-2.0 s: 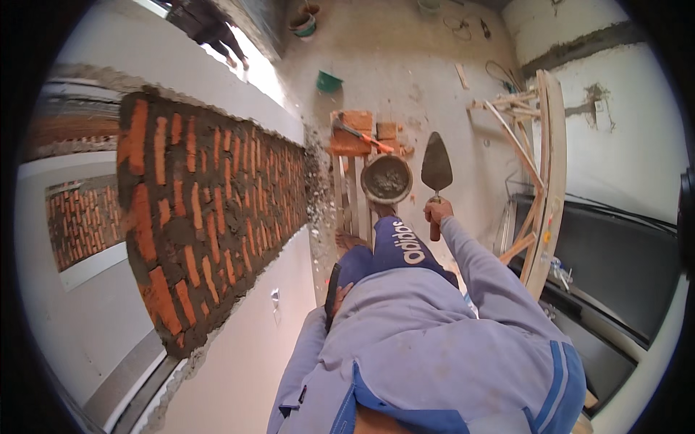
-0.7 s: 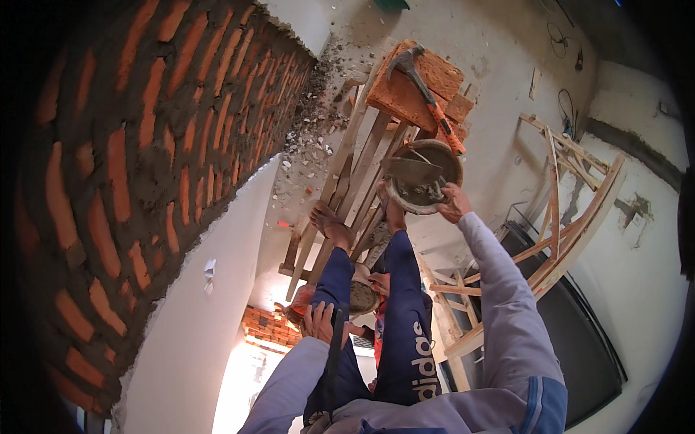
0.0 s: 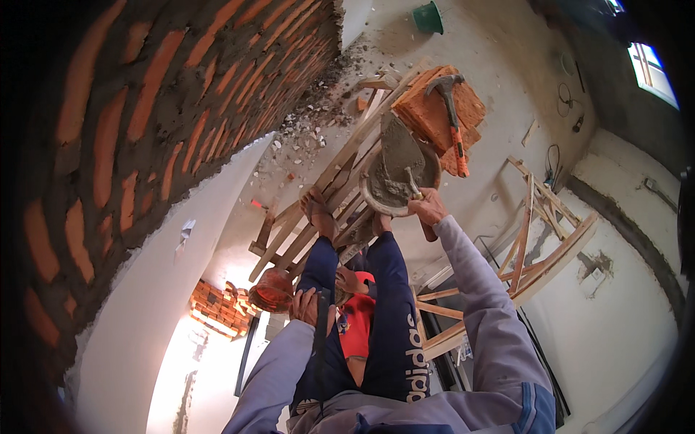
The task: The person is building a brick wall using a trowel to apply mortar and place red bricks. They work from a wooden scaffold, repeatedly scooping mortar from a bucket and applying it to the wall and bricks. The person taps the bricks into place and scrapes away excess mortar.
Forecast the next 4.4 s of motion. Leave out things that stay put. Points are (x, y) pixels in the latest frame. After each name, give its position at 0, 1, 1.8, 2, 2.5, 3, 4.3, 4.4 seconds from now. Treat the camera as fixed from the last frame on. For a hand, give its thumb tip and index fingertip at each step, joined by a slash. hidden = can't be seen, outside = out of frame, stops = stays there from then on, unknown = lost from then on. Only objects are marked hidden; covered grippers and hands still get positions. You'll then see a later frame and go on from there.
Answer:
steel trowel with wooden handle: (403, 158) (422, 148) (395, 176) (385, 170) (407, 187) (381, 177) hidden hidden
round mortar bucket: (400, 179) (394, 171) (387, 164) stops
left hand: (331, 311)/(318, 295) (322, 280)/(318, 273) (321, 305)/(319, 295) (324, 309)/(321, 294) (324, 311)/(318, 297) (318, 314)/(308, 299) unknown
right hand: (409, 204)/(412, 205) (432, 180)/(434, 164) (396, 207)/(403, 209) (390, 206)/(394, 207) (401, 213)/(406, 215) (374, 206)/(378, 206) unknown

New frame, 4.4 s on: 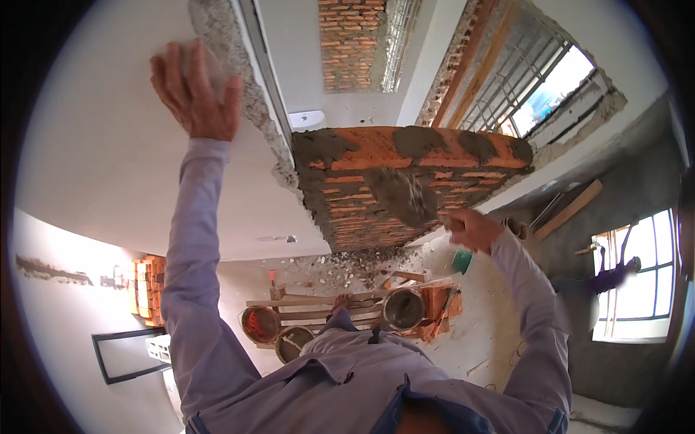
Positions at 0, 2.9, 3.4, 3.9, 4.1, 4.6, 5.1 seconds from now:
steel trowel with wooden handle: (405, 199) (391, 317) (397, 316) (420, 308) (438, 262) (399, 138) (368, 108)
right hand: (453, 239)/(459, 234) (381, 325)/(380, 328) (383, 332)/(383, 333) (426, 344)/(430, 343) (459, 302)/(461, 295) (440, 168)/(442, 163) (427, 141)/(415, 116)

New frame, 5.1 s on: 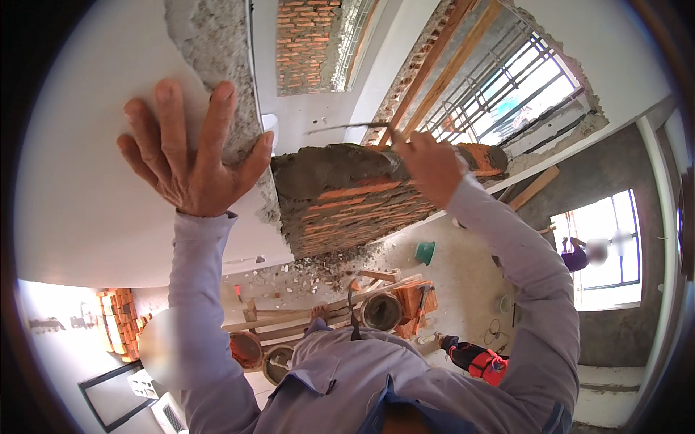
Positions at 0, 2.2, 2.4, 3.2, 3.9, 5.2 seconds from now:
steel trowel with wooden handle: (350, 128) (376, 322) (372, 320) (397, 317) (420, 155) (369, 200)
right hand: (415, 164)/(402, 137) (370, 334)/(371, 335) (365, 330)/(366, 331) (408, 348)/(412, 347) (460, 187)/(461, 176) (373, 244)/(360, 251)

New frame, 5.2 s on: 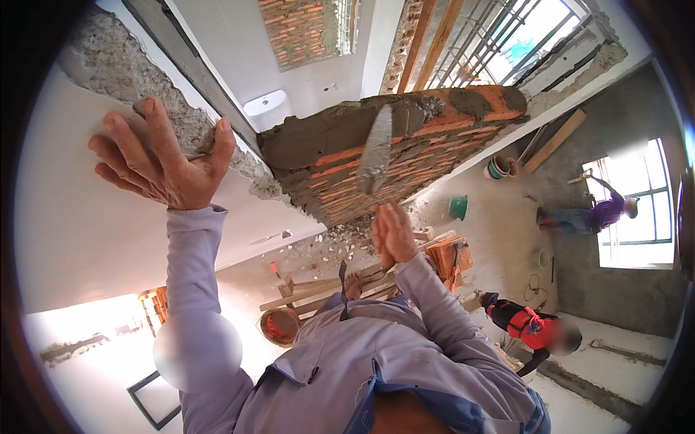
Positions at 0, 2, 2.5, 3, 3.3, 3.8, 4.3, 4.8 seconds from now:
steel trowel with wooden handle: (377, 157) (406, 280) (405, 279) (424, 289) (456, 255) (454, 101) (445, 99) (475, 133)
right hand: (387, 204)/(375, 213) (400, 293)/(402, 294) (395, 297)/(396, 297) (424, 321)/(427, 321) (480, 289)/(482, 285) (510, 127)/(508, 119) (487, 126)/(482, 105) (481, 167)/(472, 177)

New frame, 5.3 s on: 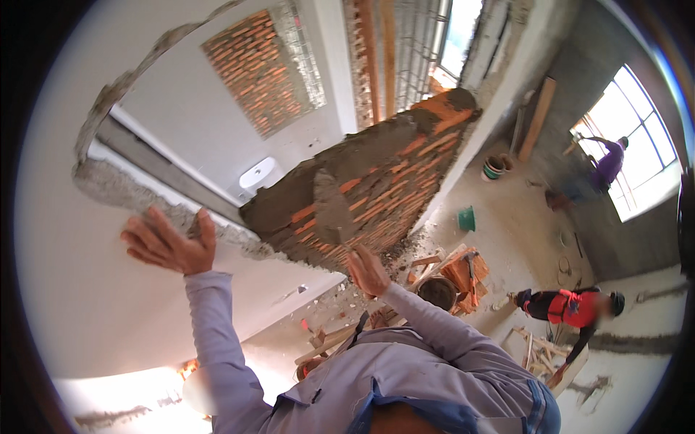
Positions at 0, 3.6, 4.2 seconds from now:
steel trowel with wooden handle: (333, 212) (446, 298) (453, 129)
left hand: (205, 209)/(149, 205) (203, 201)/(160, 191) (202, 207)/(147, 213)
right hand: (353, 252)/(352, 254) (458, 330)/(461, 327) (507, 163)/(500, 155)

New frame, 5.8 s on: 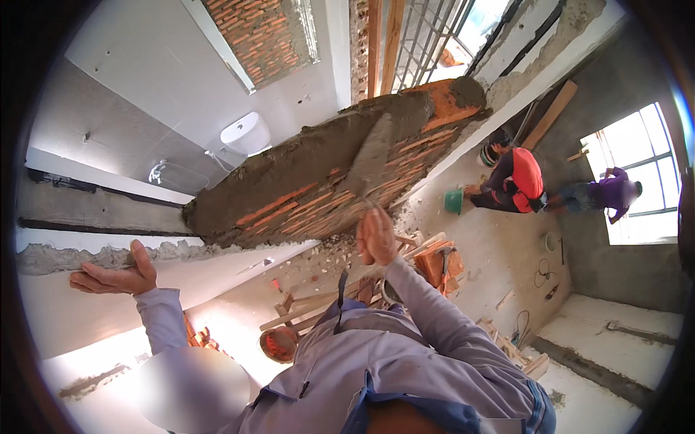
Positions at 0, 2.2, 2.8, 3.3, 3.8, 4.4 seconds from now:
steel trowel with wooden handle: (369, 161) (397, 293) (415, 295) (296, 193) (244, 175) (254, 224)
right hand: (373, 210)/(362, 217) (394, 303)/(395, 306) (423, 328)/(426, 327) (356, 229)/(369, 220) (299, 231)/(305, 219) (295, 266)/(300, 255)

